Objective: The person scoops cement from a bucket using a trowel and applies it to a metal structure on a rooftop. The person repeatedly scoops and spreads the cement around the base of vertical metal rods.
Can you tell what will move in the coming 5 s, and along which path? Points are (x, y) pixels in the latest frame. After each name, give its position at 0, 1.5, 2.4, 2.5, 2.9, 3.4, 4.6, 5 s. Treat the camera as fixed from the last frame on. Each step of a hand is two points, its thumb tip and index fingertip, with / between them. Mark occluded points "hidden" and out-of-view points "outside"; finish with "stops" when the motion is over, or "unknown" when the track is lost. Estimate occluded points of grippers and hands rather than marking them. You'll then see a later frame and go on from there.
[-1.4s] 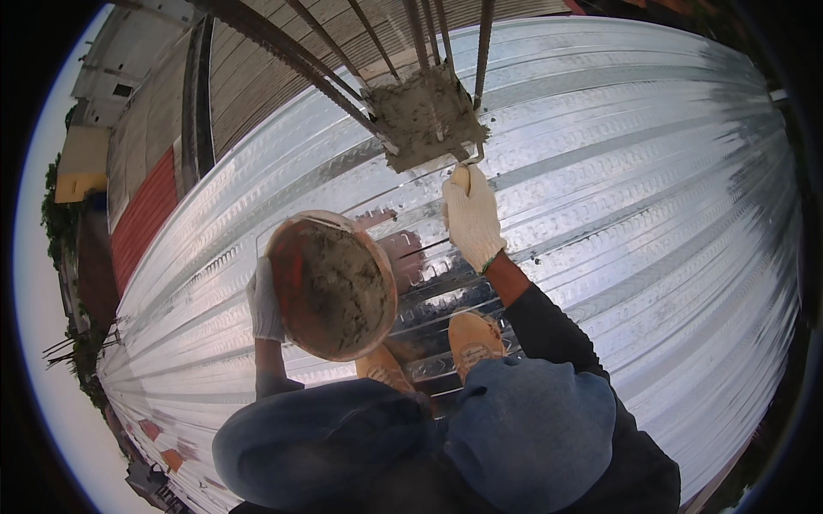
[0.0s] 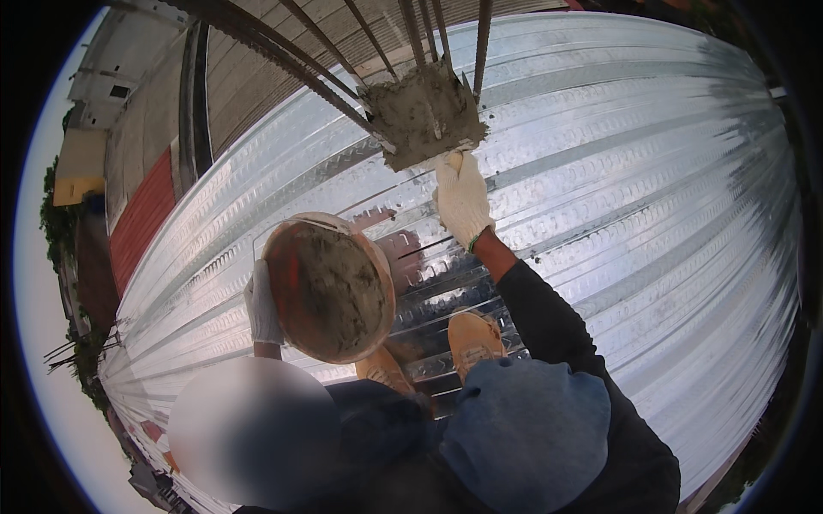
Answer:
wooden-handled trowel: (453, 141) (444, 107) (425, 117) (426, 116) (426, 109) (426, 112) (444, 113) (443, 112)
right hand: (442, 160)/(450, 157) (433, 135)/(444, 135) (444, 126)/(454, 143) (446, 123)/(455, 142) (444, 115)/(445, 135) (439, 119)/(448, 137) (447, 124)/(452, 130) (431, 138)/(445, 138)

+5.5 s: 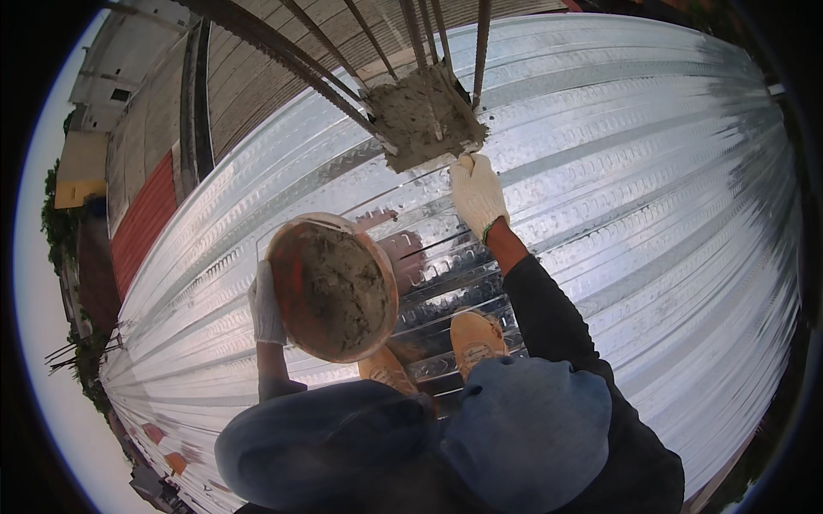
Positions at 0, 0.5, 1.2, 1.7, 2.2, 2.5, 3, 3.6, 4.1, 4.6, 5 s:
orange bucket of cement: (331, 288) (330, 287) (337, 288) (335, 288) (328, 292) (325, 292) (379, 282) (379, 281) (380, 279) (380, 274) (346, 281)
wooden-handled trowel: (463, 143) (462, 136) (514, 171) (514, 153) (495, 181) (475, 213) (450, 238) (421, 280) (464, 282) (426, 324) (450, 268)
left hand: (261, 264)/(280, 261) (261, 264)/(280, 260) (263, 263)/(282, 261) (260, 264)/(280, 262) (258, 265)/(276, 261) (253, 269)/(280, 254) (311, 244)/(322, 230) (314, 239)/(330, 228) (316, 235)/(327, 224) (311, 231)/(322, 219) (268, 251)/(284, 243)
right hand: (460, 162)/(468, 162) (455, 161)/(454, 172) (543, 221)/(544, 198) (533, 185)/(535, 193) (497, 224)/(502, 225) (498, 275)/(498, 253) (500, 276)/(516, 264) (475, 325)/(487, 307) (511, 312)/(531, 300) (470, 346)/(476, 337) (488, 310)/(497, 313)

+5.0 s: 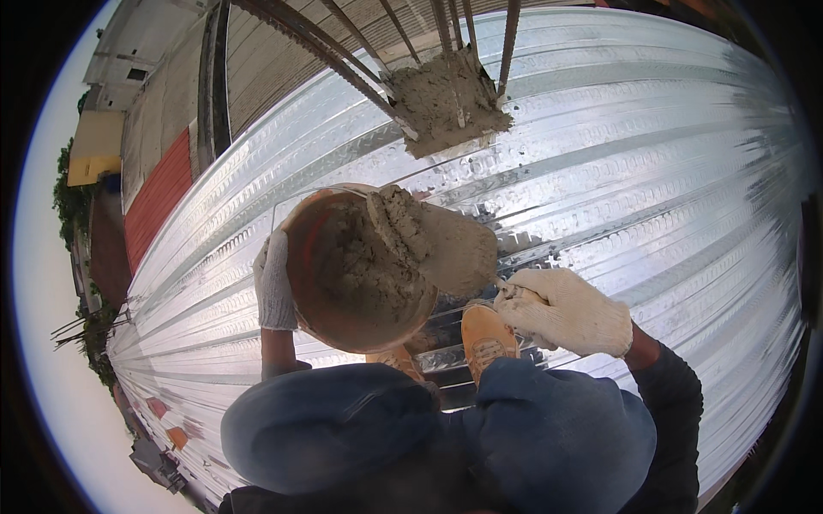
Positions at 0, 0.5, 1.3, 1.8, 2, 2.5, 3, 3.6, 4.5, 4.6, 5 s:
orange bucket of cement: (358, 267) (328, 275) (332, 276) (334, 275) (333, 275) (332, 273) (335, 275) (342, 270) (347, 272) (348, 271) (334, 275)
wooden-handled trowel: (465, 262) (426, 119) (419, 120) (433, 129) (427, 136) (426, 146) (431, 138) (450, 107) (440, 109) (445, 106) (427, 108)
left hand: (278, 235)/(296, 226) (263, 246)/(280, 248) (267, 245)/(286, 245) (269, 245)/(288, 246) (269, 244)/(288, 245) (268, 244)/(286, 244) (269, 244)/(287, 244) (277, 239)/(295, 241) (275, 242)/(293, 246) (277, 241)/(295, 245) (269, 244)/(287, 245)
right hand: (501, 309)/(510, 311) (413, 169)/(425, 161) (414, 167)/(423, 153) (430, 180)/(438, 170) (428, 196)/(437, 179) (424, 205)/(433, 191) (428, 194)/(436, 185) (423, 146)/(432, 141) (420, 142)/(425, 149) (425, 140)/(430, 147) (418, 143)/(428, 139)

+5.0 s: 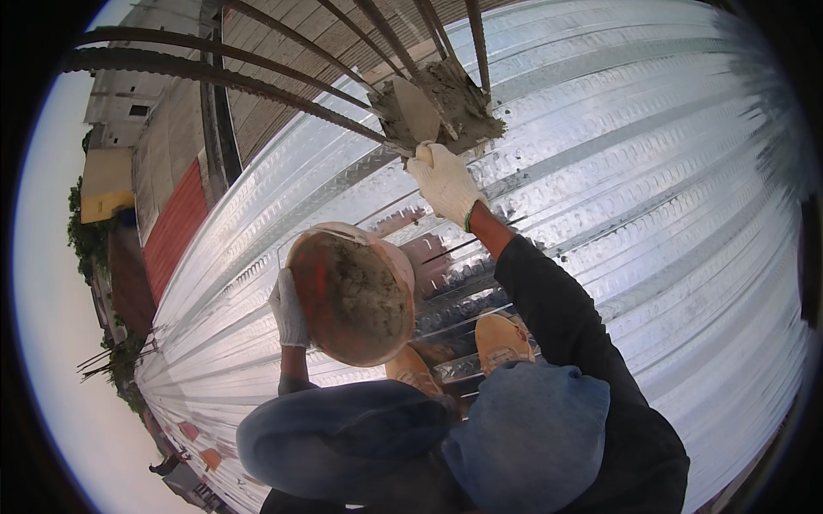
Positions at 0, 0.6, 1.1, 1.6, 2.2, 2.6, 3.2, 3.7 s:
orange bucket of cement: (350, 294) (347, 295) (346, 294) (358, 289) (406, 291) (403, 279) (349, 288) (347, 292)
wooden-handled trowel: (420, 125) (430, 158) (435, 166) (486, 227) (476, 306) (446, 333) (465, 164) (447, 160)
left hand: (284, 271)/(302, 270) (283, 269)/(303, 268) (282, 270)/(301, 267) (281, 269)/(300, 255) (356, 244)/(369, 227) (330, 235)/(342, 221) (288, 264)/(302, 260) (286, 269)/(300, 267)
right hand: (415, 160)/(426, 155) (434, 211)/(442, 197) (444, 220)/(449, 207) (513, 294)/(515, 272) (520, 326)/(538, 316) (491, 354)/(508, 370) (465, 220)/(478, 214) (442, 216)/(452, 206)

